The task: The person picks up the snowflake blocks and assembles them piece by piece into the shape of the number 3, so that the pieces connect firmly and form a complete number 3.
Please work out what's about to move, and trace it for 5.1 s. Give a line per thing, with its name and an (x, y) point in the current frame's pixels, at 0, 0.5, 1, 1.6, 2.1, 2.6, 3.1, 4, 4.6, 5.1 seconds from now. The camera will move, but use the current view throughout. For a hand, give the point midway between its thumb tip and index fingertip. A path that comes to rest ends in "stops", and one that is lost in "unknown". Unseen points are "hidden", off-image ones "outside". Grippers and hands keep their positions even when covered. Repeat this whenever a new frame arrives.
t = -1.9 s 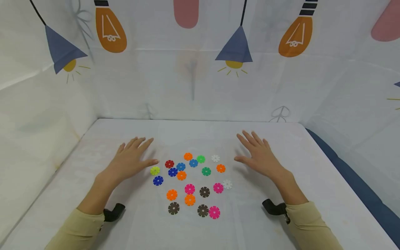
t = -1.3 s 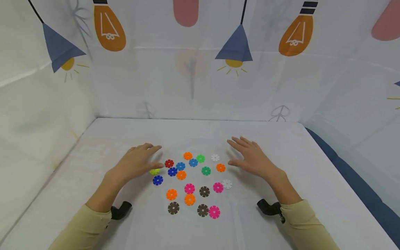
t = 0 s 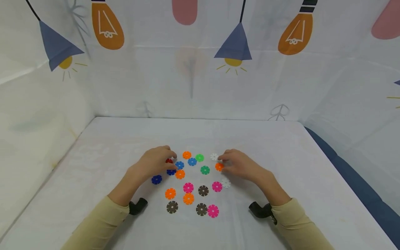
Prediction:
light blue snowflake block: (179, 165) (179, 165) (180, 165) (180, 165) (180, 164) (180, 161) (182, 157) (189, 155) (193, 156) (197, 158)
orange snowflake block: (219, 167) (219, 167) (220, 167) (220, 167) (219, 165) (219, 162) (219, 157) (218, 152) (215, 153) (213, 154)
left hand: (176, 166) (178, 168) (180, 168) (179, 168) (179, 167) (179, 161) (181, 157) (188, 156) (192, 157) (195, 158)
right hand: (221, 169) (219, 170) (220, 171) (221, 168) (221, 169) (222, 166) (221, 160) (219, 156) (217, 156) (214, 158)

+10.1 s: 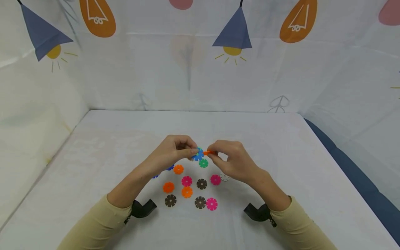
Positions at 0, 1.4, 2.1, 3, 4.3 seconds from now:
right hand: (207, 158) (206, 160) (209, 153) (208, 153) (222, 178)

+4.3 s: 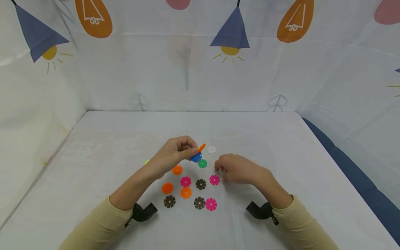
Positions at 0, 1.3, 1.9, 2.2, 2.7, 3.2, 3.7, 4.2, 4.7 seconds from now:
orange snowflake block: (201, 148) (200, 147) (200, 147) (201, 147) (201, 148) (202, 148) (204, 152) (206, 157) (206, 158)
white snowflake block: (223, 176) (224, 178) (224, 178) (224, 175) (225, 164) (225, 155) (223, 150) (219, 150) (216, 153)
left hand: (198, 153) (198, 151) (198, 151) (198, 151) (198, 152) (199, 153) (200, 157) (202, 161) (202, 162)
right hand: (221, 178) (225, 178) (229, 176) (229, 174) (225, 166) (223, 157) (222, 152) (219, 151) (216, 154)

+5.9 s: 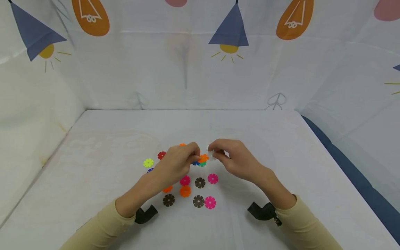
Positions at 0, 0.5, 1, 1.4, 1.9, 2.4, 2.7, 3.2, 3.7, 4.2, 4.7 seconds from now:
orange snowflake block: (203, 158) (201, 157) (200, 156) (199, 154) (202, 161) (201, 163) (198, 163) (195, 161) stops
white snowflake block: (212, 156) (209, 155) (208, 153) (208, 149) (206, 154) (204, 155) (201, 156) (198, 154) stops
right hand: (212, 155) (208, 155) (207, 153) (210, 148) (209, 152) (207, 154) (207, 155) (206, 156) (208, 173) (209, 183) (209, 182)

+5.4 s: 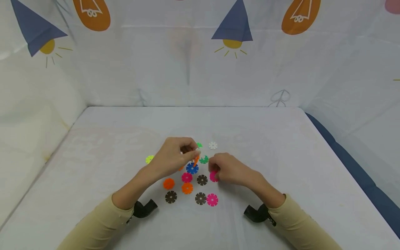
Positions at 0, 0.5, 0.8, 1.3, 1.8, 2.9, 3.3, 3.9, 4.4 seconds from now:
pink snowflake block: (214, 176) (215, 174) (214, 169) (216, 154) (215, 151) (210, 153) (210, 154) (208, 157) (206, 154)
right hand: (214, 177) (216, 175) (215, 169) (217, 156) (215, 153) (213, 156) (213, 156) (212, 157) (209, 156)

